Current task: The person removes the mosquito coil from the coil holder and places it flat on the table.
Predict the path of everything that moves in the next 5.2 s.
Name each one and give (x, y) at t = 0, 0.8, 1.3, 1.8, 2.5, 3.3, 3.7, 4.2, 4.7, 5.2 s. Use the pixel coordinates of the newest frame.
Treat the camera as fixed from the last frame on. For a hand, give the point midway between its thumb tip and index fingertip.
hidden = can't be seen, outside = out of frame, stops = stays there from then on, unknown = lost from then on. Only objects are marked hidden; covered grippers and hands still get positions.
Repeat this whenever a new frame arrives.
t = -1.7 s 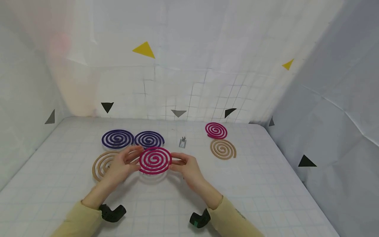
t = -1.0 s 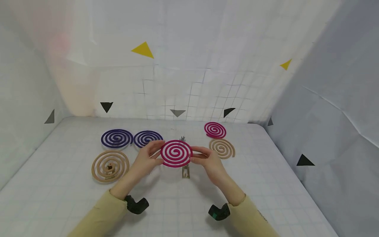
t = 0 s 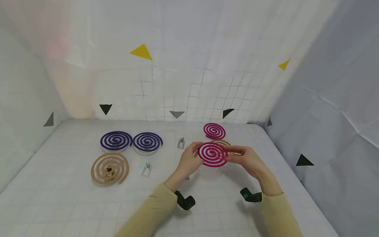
pink mosquito coil: (213, 155) (226, 163) (226, 166) (229, 169) (228, 171) (229, 172) stops
left hand: (207, 151) (219, 161) (220, 165) (223, 167) stops
right hand: (229, 153) (241, 160) (242, 163) (243, 164) (243, 162) (242, 161) (242, 162) (241, 163) (239, 162) (237, 161)

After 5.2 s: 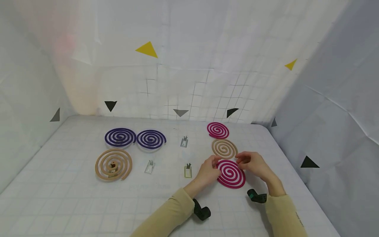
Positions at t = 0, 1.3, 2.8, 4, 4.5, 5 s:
purple mosquito coil: (151, 139) (151, 139) (151, 139) (152, 138) (152, 136) (164, 137)
left hand: (225, 166) (149, 139) (144, 142) (145, 142) (144, 143) (155, 149)
right hand: (241, 161) (185, 137) (166, 142) (165, 143) (165, 142) (176, 141)

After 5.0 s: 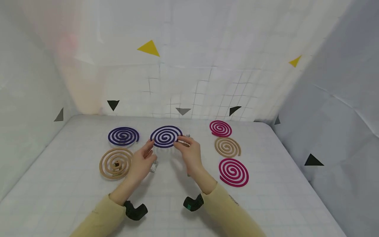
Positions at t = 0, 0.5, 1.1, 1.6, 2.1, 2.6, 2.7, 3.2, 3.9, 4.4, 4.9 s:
purple mosquito coil: (166, 136) (182, 141) (200, 138) (213, 133) (226, 128) (233, 128) (235, 129) (244, 132) (245, 135) stops
left hand: (158, 148) (173, 153) (193, 149) (206, 141) (220, 133) (230, 132) (231, 132) (237, 131) (237, 133) (239, 136) (240, 137)
right hand: (179, 140) (196, 146) (213, 143) (227, 136) (240, 131) (247, 133) (248, 133) (258, 136) (259, 140) stops

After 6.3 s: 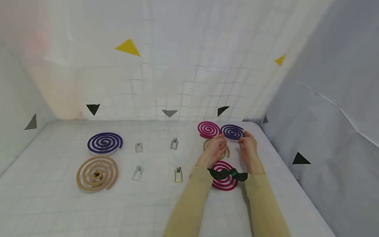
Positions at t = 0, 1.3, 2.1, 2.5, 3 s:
left hand: (228, 138) (224, 131) (199, 116) (199, 113) (163, 114)
right hand: (247, 136) (244, 130) (240, 120) (236, 119) (220, 122)

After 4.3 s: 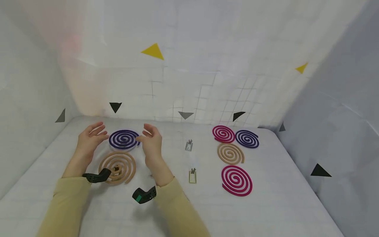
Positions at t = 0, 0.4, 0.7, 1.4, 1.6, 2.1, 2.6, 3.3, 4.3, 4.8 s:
purple mosquito coil: (124, 140) (124, 140) (124, 140) (125, 140) (125, 139) (124, 140) (124, 138) (125, 136) (128, 131) (135, 132)
left hand: (110, 127) (111, 131) (111, 134) (112, 135) (113, 136) (112, 136) (111, 134) (111, 133) (116, 130) (123, 130)
right hand: (143, 132) (139, 141) (140, 144) (139, 145) (140, 145) (139, 145) (138, 143) (139, 141) (143, 137) (150, 134)

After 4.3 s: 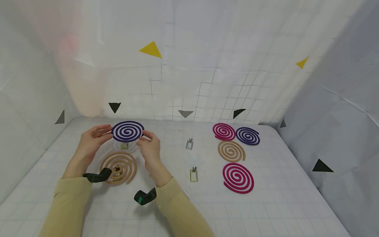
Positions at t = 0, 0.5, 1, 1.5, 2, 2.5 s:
purple mosquito coil: (128, 131) (134, 132) (146, 131) (164, 133) (190, 138) (218, 141)
left hand: (115, 130) (123, 130) (134, 130) (151, 134) (182, 141) (211, 143)
right hand: (143, 137) (150, 134) (162, 134) (181, 135) (209, 139) (237, 141)

